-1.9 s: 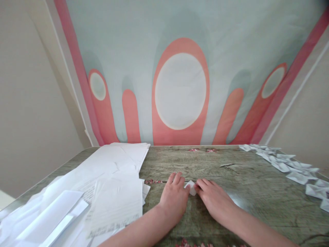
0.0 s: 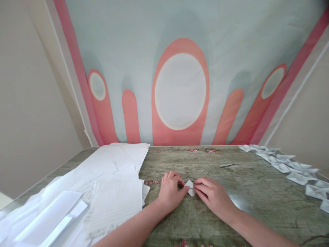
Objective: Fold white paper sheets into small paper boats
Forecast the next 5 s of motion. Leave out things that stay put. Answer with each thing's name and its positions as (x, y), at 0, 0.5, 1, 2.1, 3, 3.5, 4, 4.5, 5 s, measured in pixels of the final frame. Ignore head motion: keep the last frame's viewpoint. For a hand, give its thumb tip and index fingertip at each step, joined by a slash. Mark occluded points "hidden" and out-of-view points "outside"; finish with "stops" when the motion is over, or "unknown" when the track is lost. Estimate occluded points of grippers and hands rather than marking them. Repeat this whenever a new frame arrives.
left hand: (187, 188)/(184, 187) (189, 186)/(190, 186) (193, 193)/(189, 189) (185, 190)/(187, 192) (192, 193)/(192, 196) (189, 189)/(189, 191) (190, 189)/(187, 189) (188, 189)/(187, 188) (187, 187)/(187, 188)
right hand: (197, 189)/(193, 190) (197, 187)/(196, 183) (196, 187)/(198, 194) (201, 189)/(198, 194) (199, 192)/(199, 198) (199, 188)/(200, 195) (199, 188)/(202, 194) (200, 188)/(201, 192) (200, 188)/(201, 191)

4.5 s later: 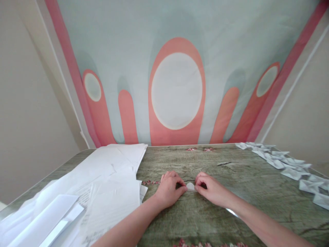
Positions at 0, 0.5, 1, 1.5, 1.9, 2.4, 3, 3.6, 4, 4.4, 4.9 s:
left hand: (186, 188)/(185, 187) (185, 186)/(185, 187) (185, 187)/(184, 189) (185, 188)/(184, 183) (188, 191)/(192, 192) (190, 197)/(192, 194) (190, 199)/(192, 197) (191, 200)/(192, 191) (189, 200)/(188, 195) stops
right hand: (197, 187)/(199, 191) (198, 187)/(199, 190) (197, 187)/(199, 189) (197, 187)/(199, 189) (197, 187)/(199, 188) (197, 187)/(199, 189) (200, 193)/(195, 195) (203, 193)/(195, 193) (204, 194)/(196, 192) stops

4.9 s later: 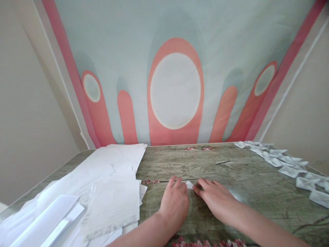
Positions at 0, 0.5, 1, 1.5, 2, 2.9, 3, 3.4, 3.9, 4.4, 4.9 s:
left hand: (187, 199)/(186, 194) (187, 198)/(187, 189) (182, 198)/(187, 192) (184, 197)/(186, 191) (184, 200)/(186, 193) (185, 189)/(183, 184) (184, 189)/(183, 184) (184, 190)/(185, 186) (185, 190)/(187, 186) (188, 192)/(188, 192) (186, 187)/(186, 188)
right hand: (205, 193)/(195, 190) (206, 192)/(195, 189) (205, 192)/(195, 190) (204, 191)/(195, 191) (207, 192)/(195, 190) (195, 189)/(190, 190) (194, 189)/(190, 190) (192, 187)/(193, 188) (191, 189)/(192, 194) (192, 189)/(195, 198) (191, 186)/(193, 192)

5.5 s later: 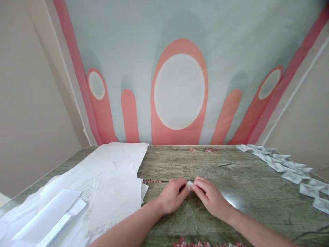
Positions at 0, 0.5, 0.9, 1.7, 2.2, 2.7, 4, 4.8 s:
left hand: (190, 187)/(186, 195) (187, 186)/(185, 192) (189, 184)/(186, 193) (186, 180)/(185, 192) (189, 187)/(187, 197) (187, 186)/(187, 193) (186, 182)/(186, 187) (186, 181)/(186, 183)
right hand: (193, 186)/(198, 196) (192, 186)/(198, 195) (193, 185)/(200, 196) (194, 182)/(199, 190) (193, 185)/(199, 193) (192, 187)/(195, 193) (192, 187)/(198, 194) (193, 183)/(197, 189)

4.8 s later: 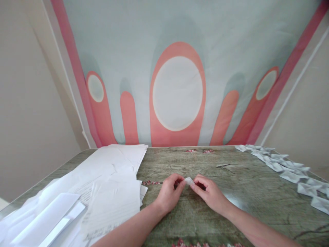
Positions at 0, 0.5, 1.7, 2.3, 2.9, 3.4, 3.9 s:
small white origami paper: (189, 181) (188, 183) (189, 186) (188, 189) (188, 185) (187, 182) (187, 180)
left hand: (185, 182)/(185, 184) (183, 183)/(185, 186) (186, 188)/(187, 186) (186, 188)/(188, 189) (182, 181)/(184, 184) (177, 179)/(179, 180) (175, 179)/(176, 180)
right hand: (192, 184)/(196, 190) (193, 183)/(194, 186) (192, 186)/(193, 190) (191, 189)/(191, 192) (195, 181)/(195, 187) (198, 180)/(198, 184) (199, 178)/(200, 182)

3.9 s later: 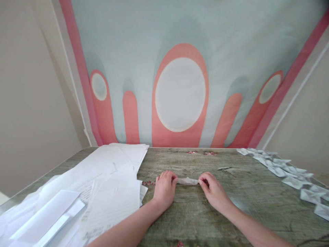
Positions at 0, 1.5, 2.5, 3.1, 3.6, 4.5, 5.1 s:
small white origami paper: (188, 181) (189, 192) (188, 185) (189, 180) (188, 183) stops
left hand: (175, 180)/(177, 182) (189, 194)/(189, 191) (183, 186)/(186, 184) (179, 181)/(181, 181) stops
right hand: (200, 180)/(200, 184) (192, 192)/(194, 196) (194, 189)/(194, 189) (197, 185)/(193, 176) (197, 183)/(192, 184) (199, 181)/(195, 179) (198, 180)/(196, 180)

